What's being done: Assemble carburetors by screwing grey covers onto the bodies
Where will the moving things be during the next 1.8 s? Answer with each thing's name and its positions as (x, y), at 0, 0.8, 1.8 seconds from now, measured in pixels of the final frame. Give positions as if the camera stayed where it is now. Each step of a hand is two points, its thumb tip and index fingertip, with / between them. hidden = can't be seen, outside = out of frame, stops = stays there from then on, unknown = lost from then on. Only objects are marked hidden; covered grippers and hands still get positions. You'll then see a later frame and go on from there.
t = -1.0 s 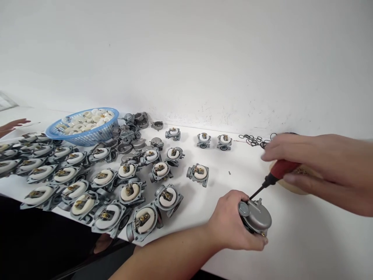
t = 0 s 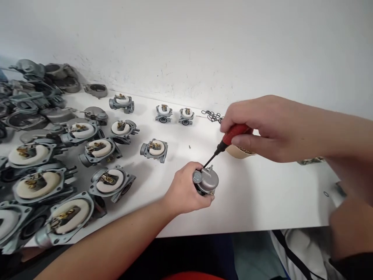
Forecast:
red-handled screwdriver: (224, 144) (224, 144) (233, 154)
carburetor with grey cover: (206, 181) (206, 180) (198, 176)
right hand: (232, 140)/(226, 137) (233, 140)/(228, 140) (238, 160)/(238, 160)

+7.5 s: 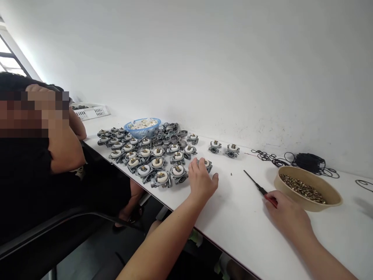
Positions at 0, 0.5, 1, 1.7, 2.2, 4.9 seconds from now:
carburetor body with white float: (206, 166) (198, 162) (222, 176) (236, 198) (237, 198) (236, 201)
left hand: (213, 173)/(202, 158) (213, 171)/(205, 159) (225, 183)/(216, 164) (243, 210)/(232, 179) (248, 213)/(233, 183) (156, 151)/(153, 148)
right hand: (267, 199)/(267, 200) (265, 196)/(272, 204) (267, 195)/(273, 204) (246, 215)/(248, 193) (234, 213)/(236, 190) unknown

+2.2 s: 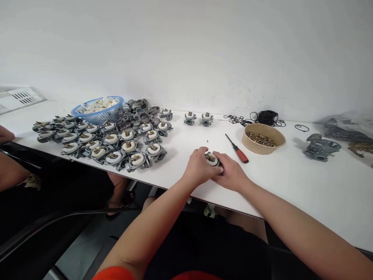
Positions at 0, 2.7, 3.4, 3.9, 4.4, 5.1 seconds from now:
grey metal cover: hidden (109, 116) (213, 210) (240, 248) (242, 204) (231, 150)
left hand: (220, 169)/(207, 149) (106, 131)/(103, 129) (203, 238)/(202, 236) outside (229, 223)/(230, 198) (214, 176)/(217, 150)

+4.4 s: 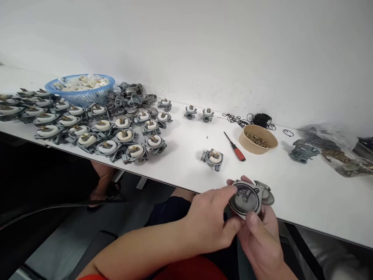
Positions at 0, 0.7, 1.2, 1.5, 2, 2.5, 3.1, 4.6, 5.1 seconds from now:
grey metal cover: (249, 199) (235, 148) (216, 152) (219, 153) (217, 153) (215, 155) (217, 153) (213, 152) (212, 152)
left hand: (235, 216)/(237, 194) (216, 172)/(219, 147) (215, 171)/(217, 145) (213, 170)/(218, 149) (213, 169)/(216, 151) (207, 166)/(216, 148) (209, 169)/(214, 148) (213, 167)/(213, 147) (213, 168)/(213, 147)
right hand: (249, 208)/(247, 180) (223, 161)/(231, 137) (213, 162)/(214, 141) (220, 162)/(218, 138) (214, 161)/(221, 146) (217, 162)/(218, 144) (218, 162)/(223, 149) (215, 162)/(216, 142) (216, 162)/(215, 143)

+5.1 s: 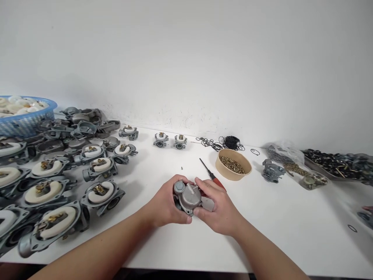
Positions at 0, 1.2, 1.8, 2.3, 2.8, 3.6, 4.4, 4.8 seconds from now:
right hand: (196, 210)/(192, 180) (193, 211)/(189, 182) (191, 212)/(189, 180) (190, 218)/(191, 179) (207, 188)/(205, 172) (226, 177)/(226, 171) (224, 162)/(225, 160) (224, 162)/(225, 160)

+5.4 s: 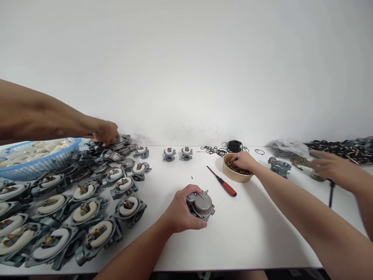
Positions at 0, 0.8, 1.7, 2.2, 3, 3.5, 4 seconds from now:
left hand: (206, 229)/(201, 195) (207, 227)/(203, 195) (208, 224)/(204, 195) (205, 225)/(205, 195) (205, 224)/(200, 187) stops
right hand: (229, 161)/(231, 159) (215, 216)/(210, 223) (210, 218)/(208, 220) (209, 222)/(204, 218) (237, 167)/(233, 165) unknown

